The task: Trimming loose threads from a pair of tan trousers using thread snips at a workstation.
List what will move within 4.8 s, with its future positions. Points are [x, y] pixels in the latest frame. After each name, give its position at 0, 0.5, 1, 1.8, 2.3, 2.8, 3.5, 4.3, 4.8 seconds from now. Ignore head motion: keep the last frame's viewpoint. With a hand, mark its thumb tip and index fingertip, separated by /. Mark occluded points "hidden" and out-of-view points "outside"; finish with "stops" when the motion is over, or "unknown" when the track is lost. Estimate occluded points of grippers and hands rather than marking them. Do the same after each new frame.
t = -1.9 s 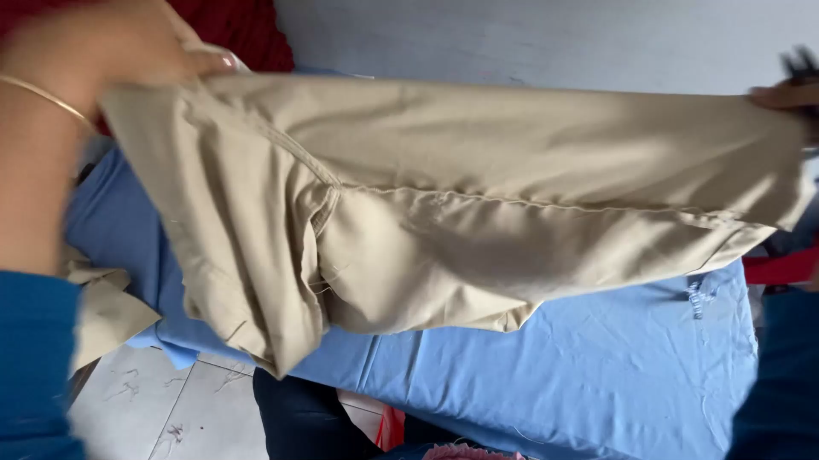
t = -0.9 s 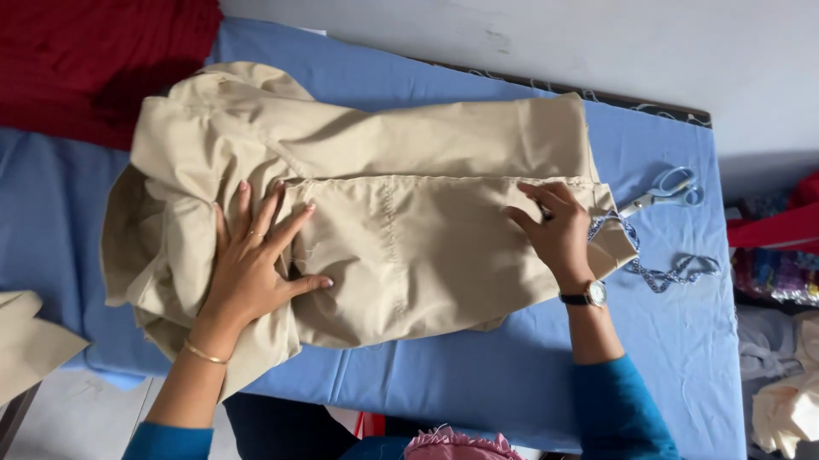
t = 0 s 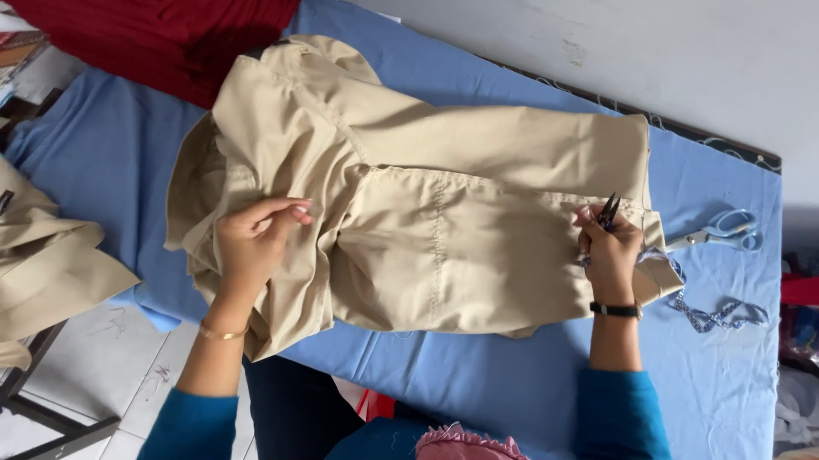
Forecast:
tan garment with dark mesh lining: [403, 211] [403, 211] [403, 211] [419, 207] [419, 210] [421, 208] [421, 206] [417, 204] [408, 204]
black thread snips with blue patterned cord: [608, 215] [316, 426] [312, 426] [425, 178] [418, 179] [423, 174] [422, 170] [425, 169] [409, 178]
right hand: [581, 208]/[578, 218] [305, 444]/[321, 431] [294, 450]/[301, 437] [406, 167]/[400, 191] [396, 173]/[396, 163] [405, 175]/[403, 182] [404, 171]/[405, 183] [404, 166]/[404, 175] [384, 175]/[386, 172]

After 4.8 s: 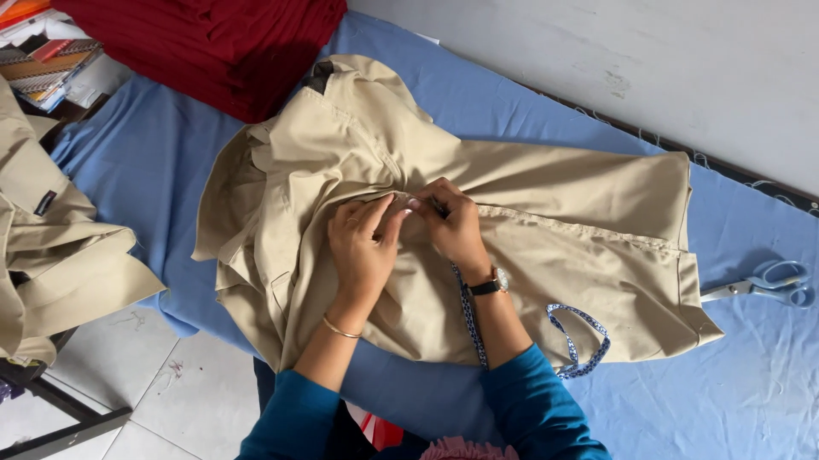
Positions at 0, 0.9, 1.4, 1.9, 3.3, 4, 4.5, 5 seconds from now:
black thread snips with blue patterned cord: [438, 206] [446, 207] [407, 208] [408, 211] [402, 214] [476, 194] [439, 204] [455, 194]
left hand: [401, 209]/[393, 196] [393, 203]/[388, 202] [387, 208]/[386, 208] [386, 208]/[383, 209] [384, 207]/[380, 209] [321, 267]/[331, 289] [327, 382]/[326, 361] [426, 212]/[427, 203]
right hand: [412, 201]/[414, 198] [423, 211]/[427, 198] [410, 214]/[412, 208] [410, 216]/[410, 206] [399, 222]/[402, 207] [453, 192]/[456, 190] [422, 204]/[428, 205] [437, 191]/[443, 217]

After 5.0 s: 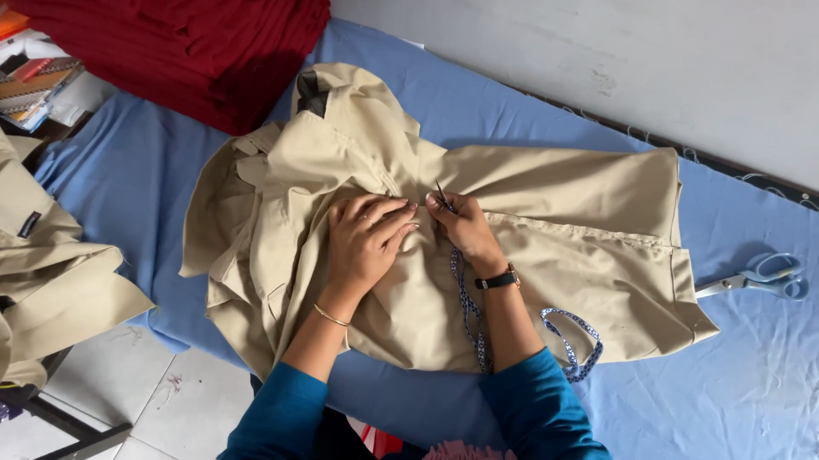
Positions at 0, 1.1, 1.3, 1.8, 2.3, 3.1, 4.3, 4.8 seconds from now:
black thread snips with blue patterned cord: [444, 201] [445, 207] [462, 199] [430, 216] [430, 217] [422, 218] [444, 247] outside
left hand: [415, 220]/[415, 211] [411, 204]/[405, 209] [409, 198]/[391, 204] [409, 203]/[390, 203] [409, 203]/[395, 204] [408, 199]/[399, 198] outside unknown
right hand: [426, 198]/[433, 224] [420, 204]/[429, 215] [439, 207]/[444, 200] [425, 227]/[430, 218] [421, 226]/[428, 222] [416, 226]/[423, 219] [440, 250]/[432, 241] outside

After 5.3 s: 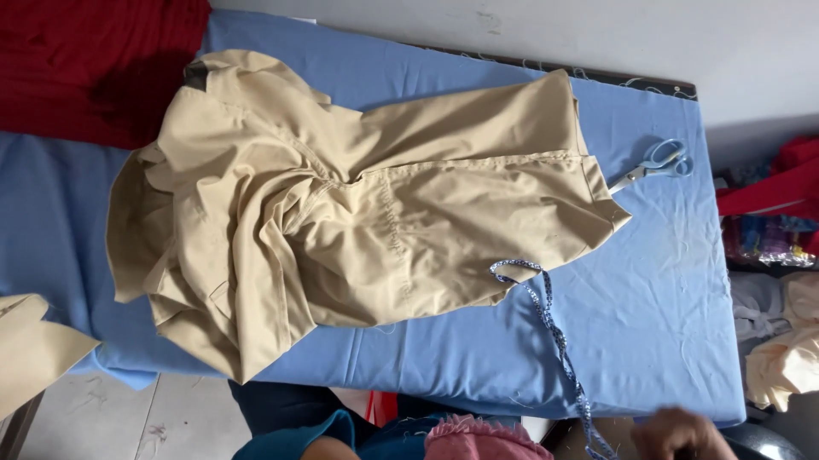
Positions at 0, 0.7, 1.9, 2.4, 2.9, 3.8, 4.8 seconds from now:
tan garment with dark mesh lining: [352, 211] [361, 225] hidden hidden [413, 193] [427, 243] [456, 259]
black thread snips with blue patterned cord: [572, 286] [633, 199] hidden hidden [806, 305] hidden [704, 278]
left hand: outside [244, 306]/[251, 309] unknown
right hand: [660, 455]/outside [616, 212]/[625, 208] unknown

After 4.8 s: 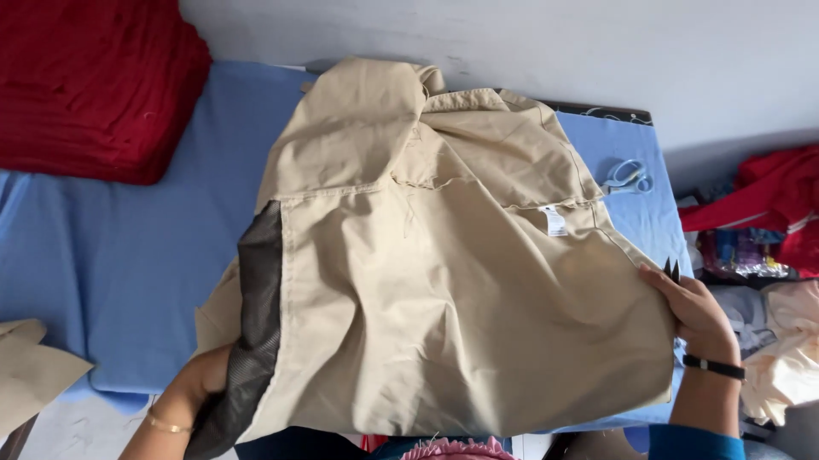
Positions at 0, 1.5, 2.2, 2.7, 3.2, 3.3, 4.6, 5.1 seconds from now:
tan garment with dark mesh lining: [442, 262] [386, 214] [345, 253] [360, 254] [349, 264] [350, 265] [316, 272] [321, 262]
black thread snips with blue patterned cord: [673, 273] hidden [683, 317] [639, 274] [604, 240] [593, 235] [489, 339] [491, 339]
right hand: [644, 267]/[640, 283] [747, 313]/[758, 311] [649, 316]/[653, 327] [576, 266]/[591, 258] [586, 231]/[597, 237] [580, 232]/[592, 237] [454, 370]/[481, 295] [453, 367]/[481, 296]

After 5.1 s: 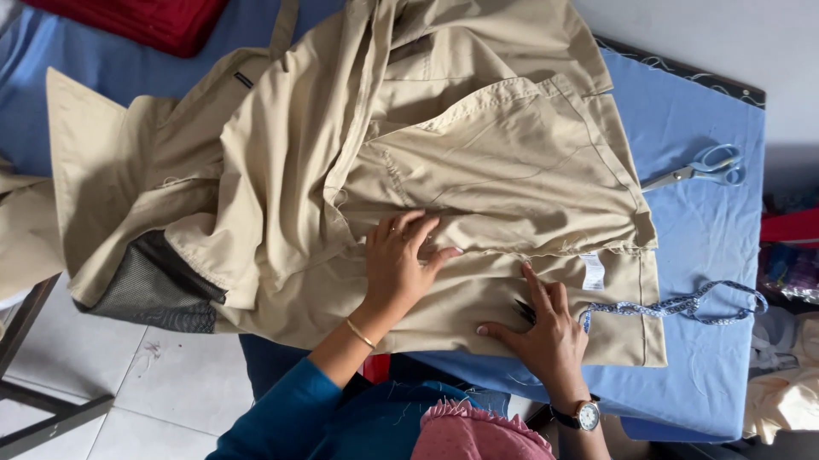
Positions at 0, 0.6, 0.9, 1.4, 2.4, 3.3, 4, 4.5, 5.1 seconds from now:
black thread snips with blue patterned cord: [527, 312] [527, 310] [528, 303] [434, 268] [472, 256] [463, 257] [453, 265] [433, 263] [423, 270]
left hand: [444, 240]/[432, 221] [379, 225]/[381, 230] [373, 238]/[368, 244] [367, 245]/[370, 251] [417, 257]/[414, 236] [390, 242]/[386, 237] [382, 243]/[377, 250] [388, 251]/[388, 238] [380, 245]/[377, 251]
right hand: [480, 330]/[526, 264] [480, 329]/[524, 264] [501, 307]/[510, 278] [425, 278]/[438, 265] [464, 258]/[465, 257] [454, 262]/[457, 260] [438, 271]/[447, 264] [421, 271]/[433, 264] [412, 277]/[428, 266]

